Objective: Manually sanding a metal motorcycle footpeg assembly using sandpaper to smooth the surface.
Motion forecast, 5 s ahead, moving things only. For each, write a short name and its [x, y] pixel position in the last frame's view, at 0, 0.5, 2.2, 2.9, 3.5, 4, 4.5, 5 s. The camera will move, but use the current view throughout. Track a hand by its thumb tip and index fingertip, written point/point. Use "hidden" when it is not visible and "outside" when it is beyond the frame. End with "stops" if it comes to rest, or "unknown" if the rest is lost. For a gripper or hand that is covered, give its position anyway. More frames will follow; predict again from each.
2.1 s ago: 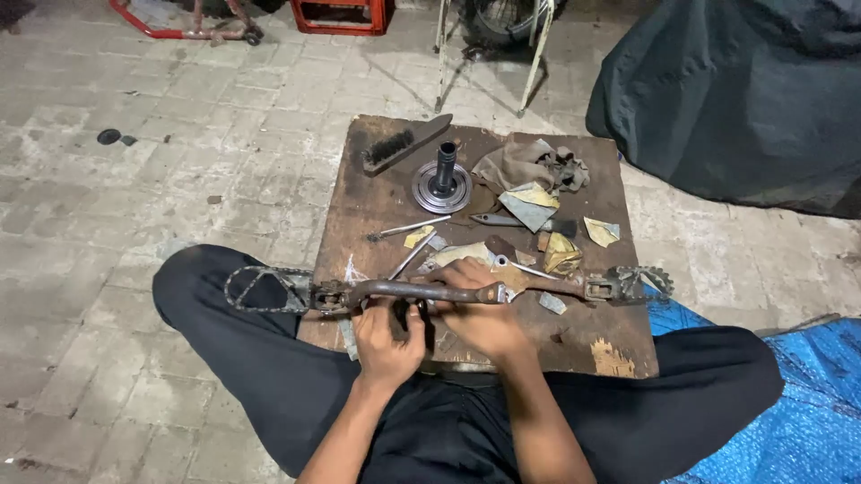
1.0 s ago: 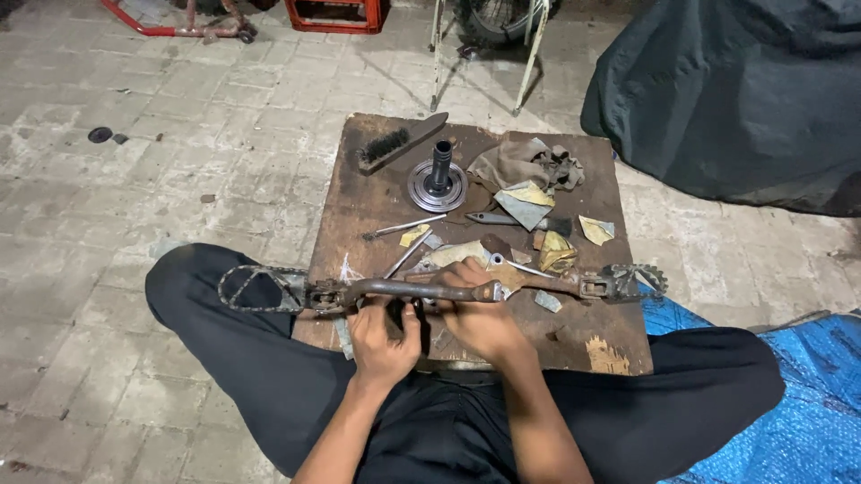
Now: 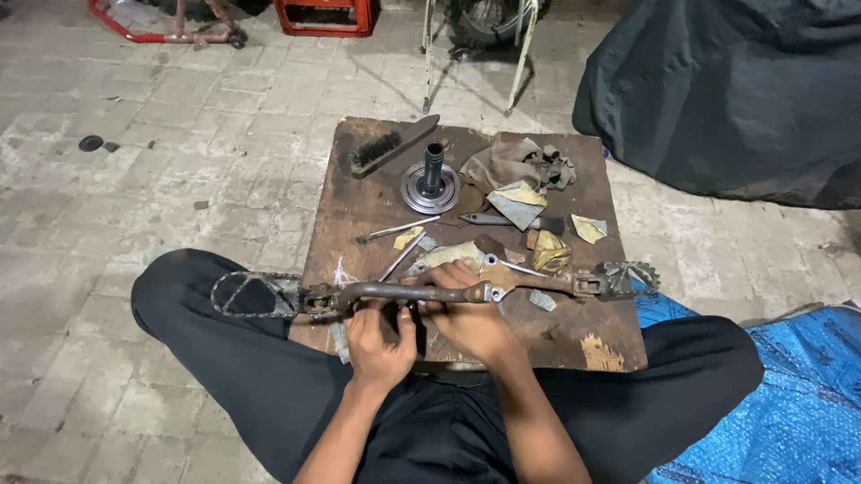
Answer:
rusty metal motorcycle footpeg assembly: [430, 290] [433, 290] [439, 289] [451, 291] [447, 289] stops
left hand: [400, 309]/[395, 299] [408, 312]/[419, 277] [418, 304]/[423, 281] [426, 306]/[428, 284] [423, 308]/[421, 290] [418, 307]/[418, 283] [418, 306]/[420, 294] [448, 319]/[433, 293]

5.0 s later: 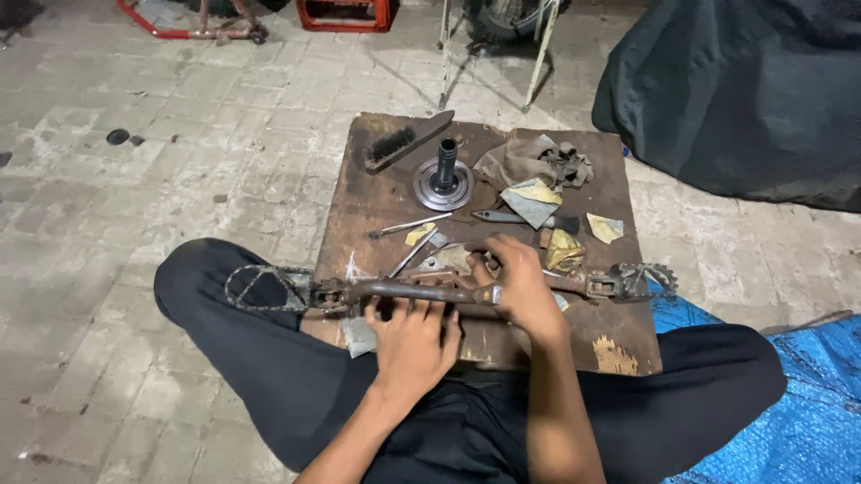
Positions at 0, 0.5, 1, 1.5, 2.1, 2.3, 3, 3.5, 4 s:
left hand: [454, 321]/[440, 295] [445, 321]/[425, 298] [444, 321]/[423, 301] [463, 324]/[440, 304] [469, 321]/[439, 310] [454, 317]/[420, 320] [465, 319]/[431, 318] [455, 323]/[414, 292] [459, 328]/[418, 304]
right hand: [474, 270]/[476, 254] [482, 250]/[489, 254] [497, 236]/[501, 234] [494, 236]/[500, 233] [494, 242]/[507, 232] [492, 240]/[504, 233] stops

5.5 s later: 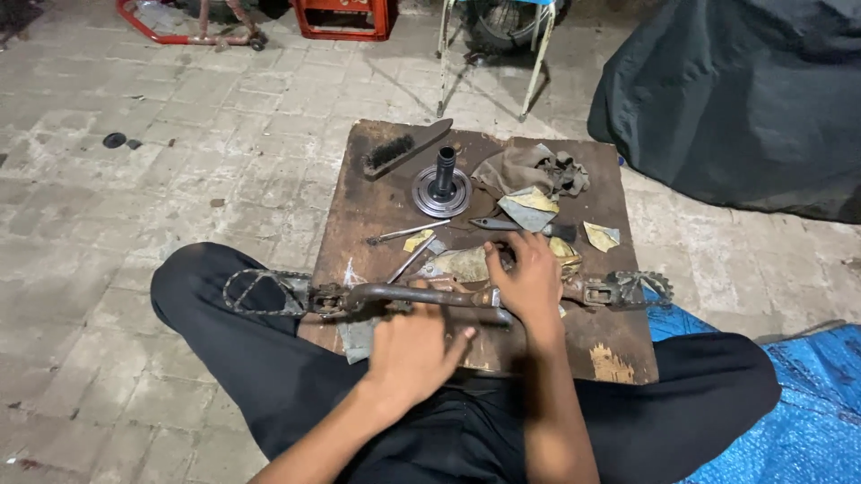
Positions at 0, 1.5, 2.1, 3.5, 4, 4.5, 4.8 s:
left hand: [464, 327]/[427, 330] [476, 332]/[436, 312] [471, 327]/[429, 322] [445, 319]/[415, 307] [421, 321]/[422, 291] [422, 309]/[424, 292] [420, 310]/[424, 293]

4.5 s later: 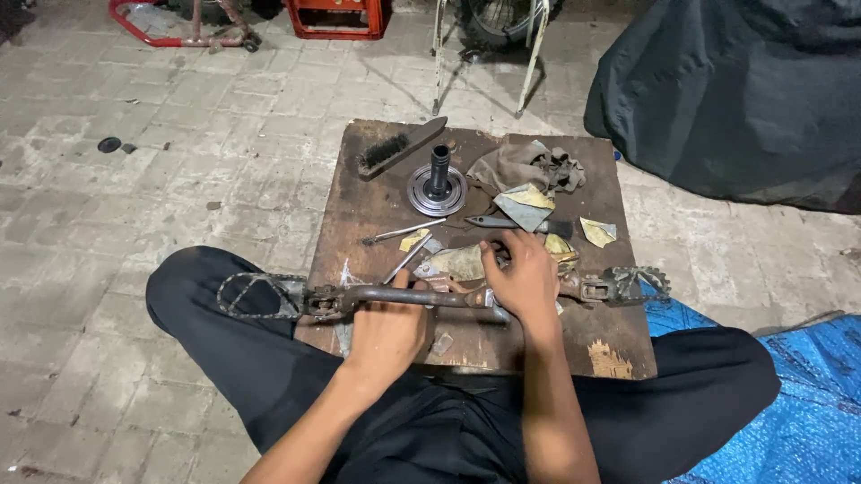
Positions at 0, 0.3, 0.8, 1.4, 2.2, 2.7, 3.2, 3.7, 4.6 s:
left hand: [417, 308]/[420, 290] [416, 309]/[420, 291] [416, 315]/[427, 289] [416, 309]/[430, 290] [410, 312]/[425, 282] [411, 304]/[429, 272] [423, 298]/[447, 280] [417, 302]/[442, 278] [427, 311]/[447, 284]

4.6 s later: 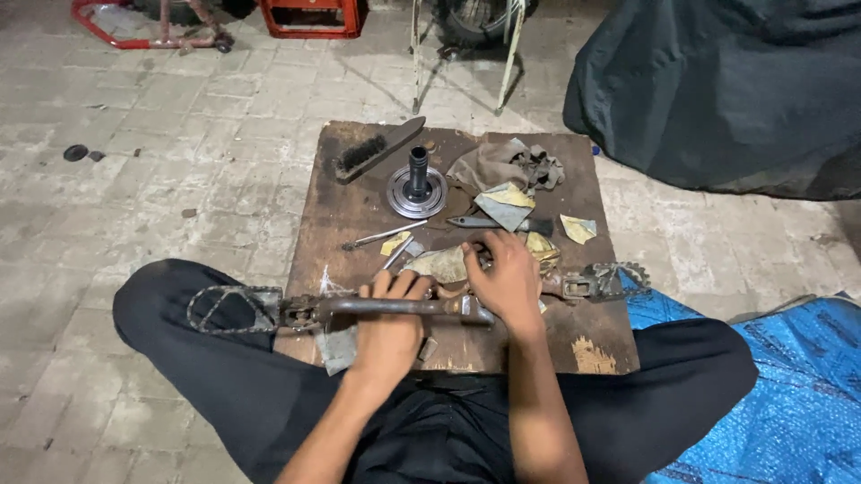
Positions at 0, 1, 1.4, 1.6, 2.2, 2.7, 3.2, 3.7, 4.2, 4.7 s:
left hand: [412, 314]/[431, 286] [394, 317]/[414, 286] [397, 310]/[416, 291] [419, 309]/[440, 290] [406, 292]/[430, 267] [409, 292]/[432, 270] [406, 292]/[430, 274] [400, 297]/[422, 277] [419, 283]/[431, 267] [415, 272]/[422, 264]
right hand: [466, 248]/[478, 251] [469, 246]/[478, 249] [467, 247]/[477, 250] [466, 247]/[476, 250] [468, 247]/[478, 249] [468, 245]/[481, 251] [470, 245]/[479, 249] [466, 246]/[478, 249] [470, 248]/[479, 251] [487, 239]/[485, 247]

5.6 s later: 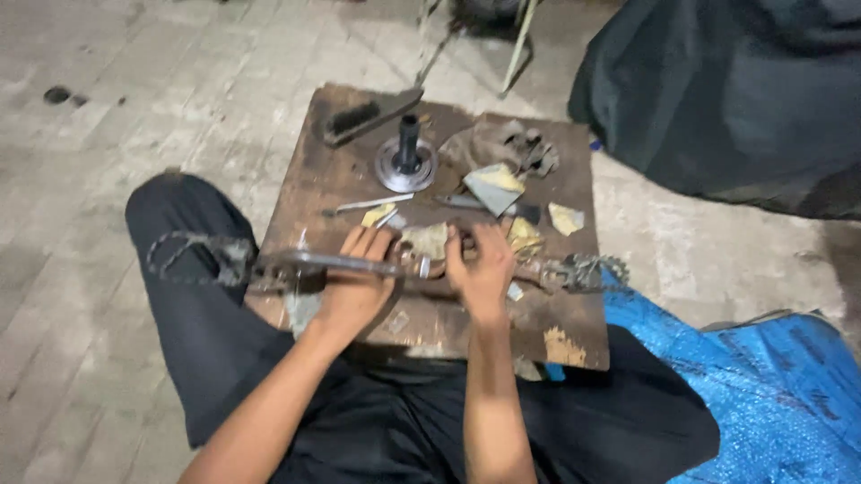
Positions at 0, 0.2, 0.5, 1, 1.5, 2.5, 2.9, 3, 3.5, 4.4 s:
left hand: [398, 241]/[398, 240] [392, 246]/[396, 241] [395, 246]/[394, 243] [398, 248]/[393, 250] [396, 255]/[391, 246] [390, 264]/[390, 262] [383, 266]/[390, 245] [385, 262]/[388, 247] [376, 249]/[372, 233] [380, 270]/[382, 251]

